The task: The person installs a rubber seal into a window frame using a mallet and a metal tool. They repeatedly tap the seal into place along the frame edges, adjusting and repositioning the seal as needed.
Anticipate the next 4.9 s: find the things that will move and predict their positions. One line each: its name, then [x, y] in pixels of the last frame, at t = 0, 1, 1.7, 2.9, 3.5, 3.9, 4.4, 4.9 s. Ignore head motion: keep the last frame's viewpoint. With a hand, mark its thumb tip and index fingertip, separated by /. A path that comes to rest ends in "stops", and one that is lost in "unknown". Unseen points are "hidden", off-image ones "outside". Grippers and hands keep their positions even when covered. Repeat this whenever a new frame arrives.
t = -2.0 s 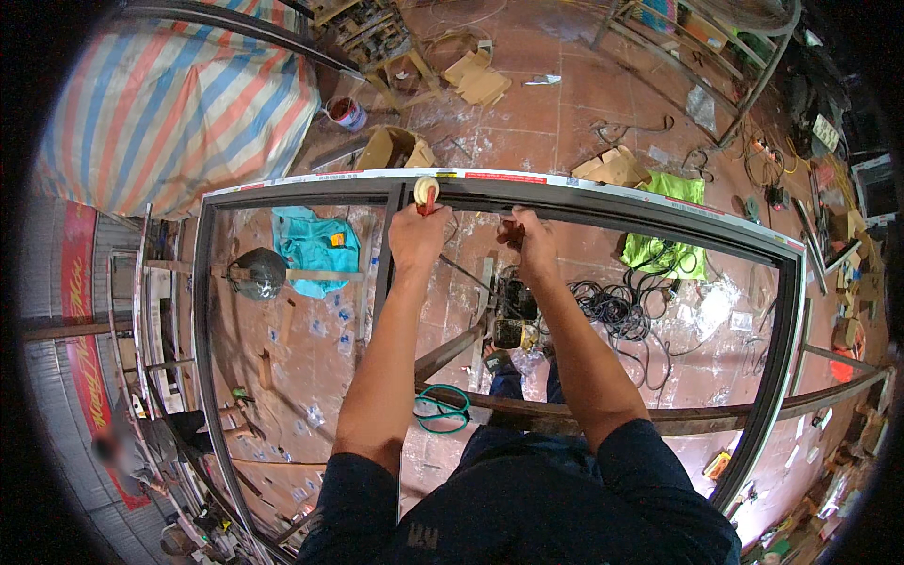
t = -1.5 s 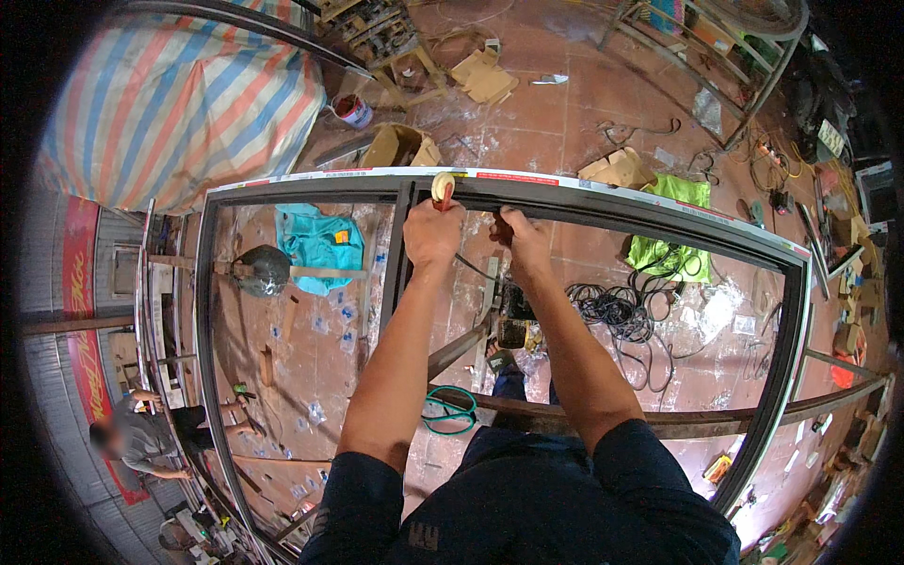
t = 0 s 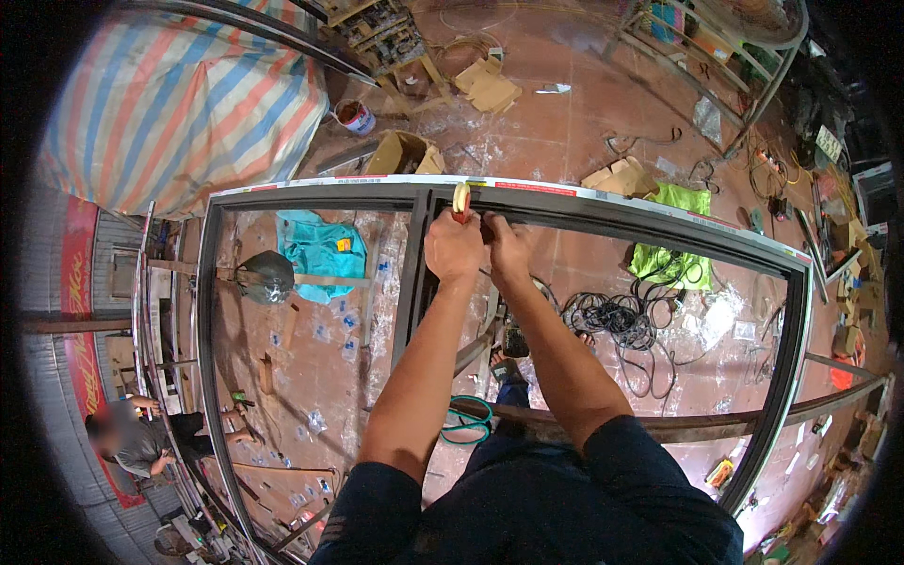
red-handled seal roller with cream wheels: [460, 212] [448, 211] [457, 210] [443, 214] [441, 212] [438, 212] [433, 211] [427, 212]
left hand: [473, 213]/[460, 218] [469, 212]/[455, 214] [474, 212]/[460, 213] [466, 213]/[452, 215] [465, 213]/[450, 215] [463, 213]/[449, 214] [459, 212]/[445, 215] [456, 213]/[442, 214]
right hand: [490, 212]/[481, 225] [581, 221]/[576, 229] [528, 212]/[525, 220] [580, 223]/[569, 235] [589, 225]/[579, 236] [603, 227]/[595, 241] [630, 232]/[621, 243] [651, 235]/[641, 245]

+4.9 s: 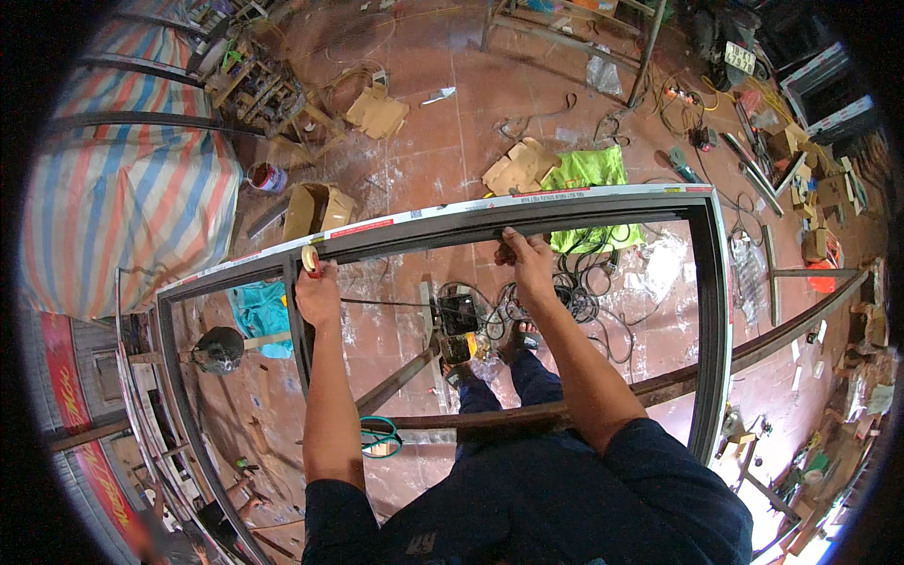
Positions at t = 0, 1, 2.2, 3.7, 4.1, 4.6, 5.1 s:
red-handled seal roller with cream wheels: [311, 270] [336, 262] [302, 276] [296, 270] [301, 258] [310, 251] [290, 292]
green-handled scissors: [370, 436] [370, 436] [370, 436] [370, 436] [356, 441] [411, 414] [370, 343]
black rubber seal strip: [373, 302] [364, 264] [349, 308] [345, 296] [348, 293] [354, 300] [335, 314]
left hand: [334, 263]/[325, 266] [346, 263]/[333, 268] [306, 283]/[297, 286] [301, 270]/[293, 278] [306, 268]/[298, 271] [319, 264]/[311, 265] [309, 282]/[309, 290]
right hand: [509, 229]/[504, 242] [371, 248]/[372, 252] [364, 254]/[362, 260] [357, 323]/[365, 325] [379, 444]/[365, 431] [435, 417]/[424, 395] [376, 332]/[385, 361]

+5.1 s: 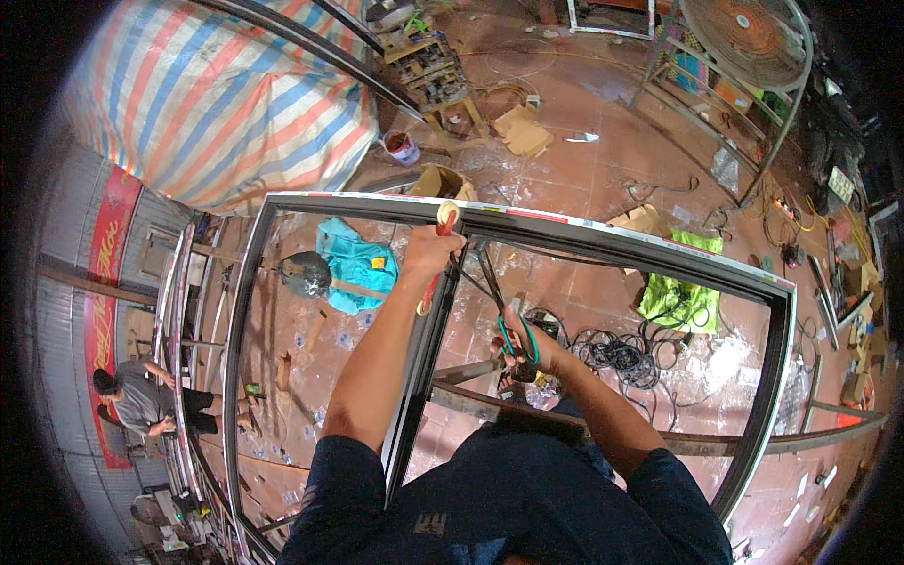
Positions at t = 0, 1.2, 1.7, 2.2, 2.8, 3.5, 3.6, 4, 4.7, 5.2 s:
red-handled seal roller with cream wheels: [438, 243] [405, 364] [361, 403] [362, 381] [400, 427] [477, 439] [505, 434] [579, 397] [558, 375] [568, 364]
green-handled scissors: [506, 314] [437, 319] [433, 342] [695, 389] [785, 291] [788, 293] stops
black rubber seal strip: [472, 280] [431, 397] [389, 405] [403, 389] [465, 402] [523, 430] [548, 423] [594, 400] [563, 367] [556, 356]
left hand: [461, 241]/[456, 249] [425, 360]/[428, 353] [375, 387]/[375, 377] [371, 363]/[366, 359] [402, 403]/[401, 392] [491, 417]/[487, 417] [521, 413]/[517, 411] [603, 377]/[596, 374] [560, 365]/[569, 351] [550, 345]/[563, 359]
right hand: [509, 307]/[495, 339] [444, 332]/[450, 308] [433, 357]/[449, 339] [672, 387]/[696, 391] [777, 313]/[792, 308] [777, 306]/[788, 294] [720, 340]/[729, 322] [604, 398]/[595, 402] [546, 401]/[556, 353] [553, 368]/[547, 376]

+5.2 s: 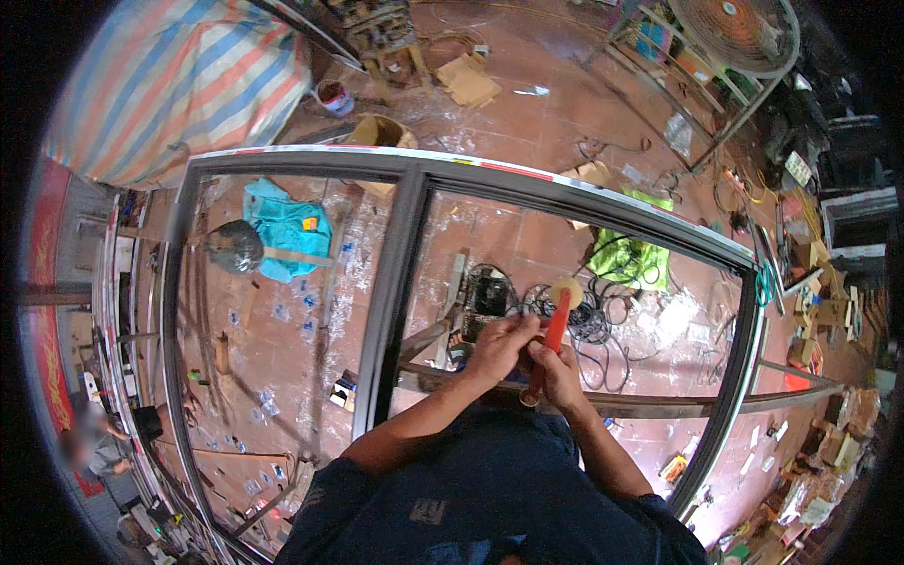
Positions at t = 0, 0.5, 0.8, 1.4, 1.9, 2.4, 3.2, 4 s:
red-handled seal roller with cream wheels: [552, 336] [646, 267] [648, 262] [653, 249] [646, 238] [652, 238] [716, 276] [718, 277]
black rubber seal strip: [538, 328] [603, 242] [598, 242] [597, 230] [598, 220] [591, 226] [576, 238] [580, 237]
left hand: [533, 317]/[544, 330] [593, 249]/[593, 246] [597, 252]/[597, 241] [588, 245]/[578, 231] [588, 235]/[582, 225] [595, 223]/[588, 232] [568, 230]/[578, 223] [566, 235]/[580, 223]
right hand: [538, 343]/[529, 350] [628, 258]/[624, 261] [621, 251]/[618, 247] [635, 243]/[627, 244] [630, 223]/[624, 228] [617, 233]/[623, 229] [719, 268]/[718, 259] [708, 263]/[701, 271]

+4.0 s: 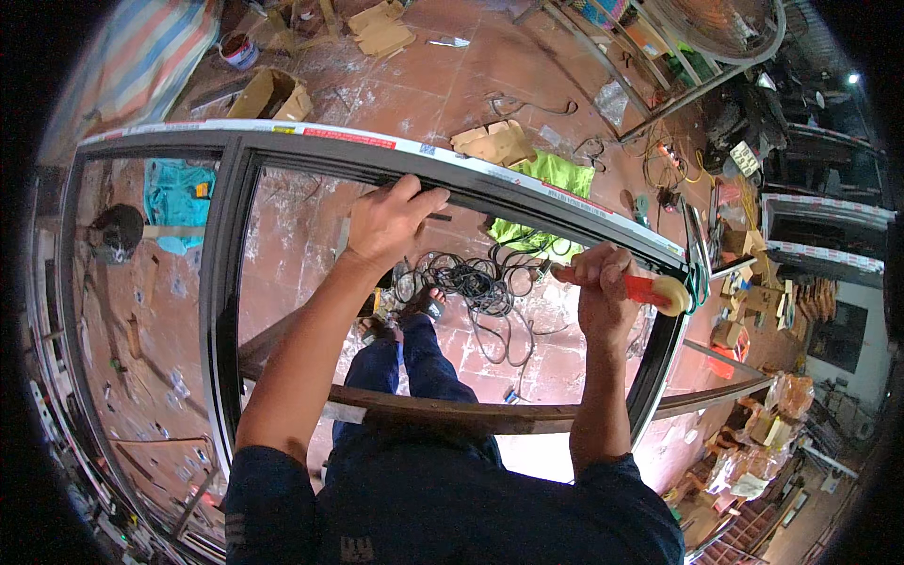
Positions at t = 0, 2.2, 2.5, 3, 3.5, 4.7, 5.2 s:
red-handled seal roller with cream wheels: [627, 285] [547, 209] [554, 201] [527, 184] [514, 189] [485, 171] [462, 171]
black rubber seal strip: [439, 216] [450, 191] [432, 173] [431, 174] [433, 175] [417, 169] [407, 164]
left hand: [421, 213]/[439, 198] [432, 207]/[435, 196] [429, 205]/[434, 196] [430, 205]/[432, 197] [434, 208]/[437, 200] [409, 192]/[400, 181] [403, 193]/[390, 182]
right hand: [614, 266]/[604, 273] [548, 187]/[549, 212] [564, 176]/[556, 207] [529, 157]/[529, 194] [506, 179]/[516, 201] [478, 149]/[486, 177] [439, 162]/[468, 175]

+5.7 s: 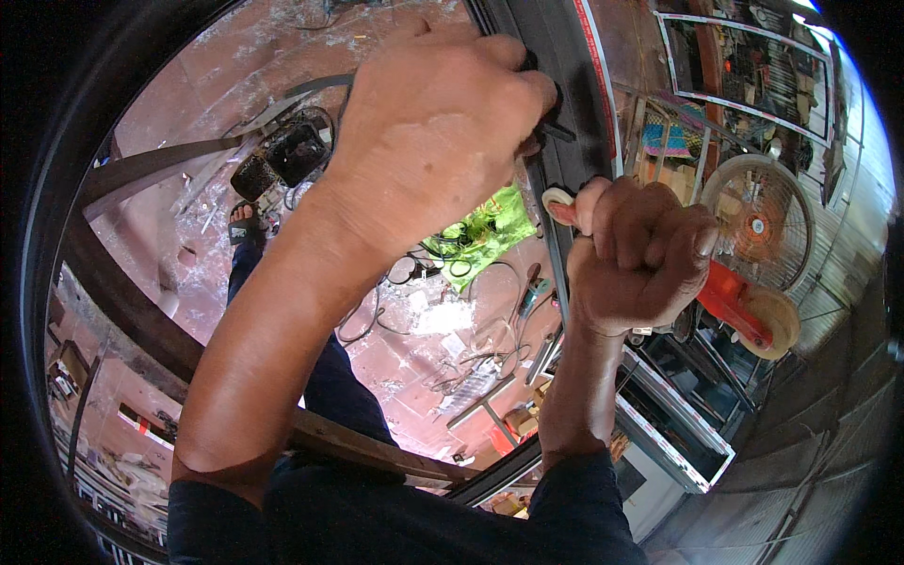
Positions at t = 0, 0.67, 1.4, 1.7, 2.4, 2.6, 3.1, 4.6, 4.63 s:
red-handled seal roller with cream wheels: [685, 275] [692, 267] [689, 234] [688, 233] [696, 206] [697, 179] [686, 268] [670, 310] [670, 311]
black rubber seal strip: [554, 131] [548, 91] [519, 82] [523, 85] [521, 84] [523, 79] [525, 100] [531, 67] [532, 68]
left hand: [512, 144]/[515, 109] [497, 109]/[500, 66] [486, 87]/[492, 52] [491, 80]/[489, 57] [488, 66]/[479, 41] [490, 67]/[486, 44] [488, 74]/[498, 48] [483, 48]/[504, 33] [483, 50]/[504, 34]
right hand: [700, 246]/[654, 264] [700, 207]/[655, 244] [736, 206]/[666, 221] [751, 209]/[680, 227] [738, 140]/[668, 190] [713, 106]/[657, 160] [701, 226]/[662, 255] [711, 287]/[661, 301] [709, 290]/[659, 304]

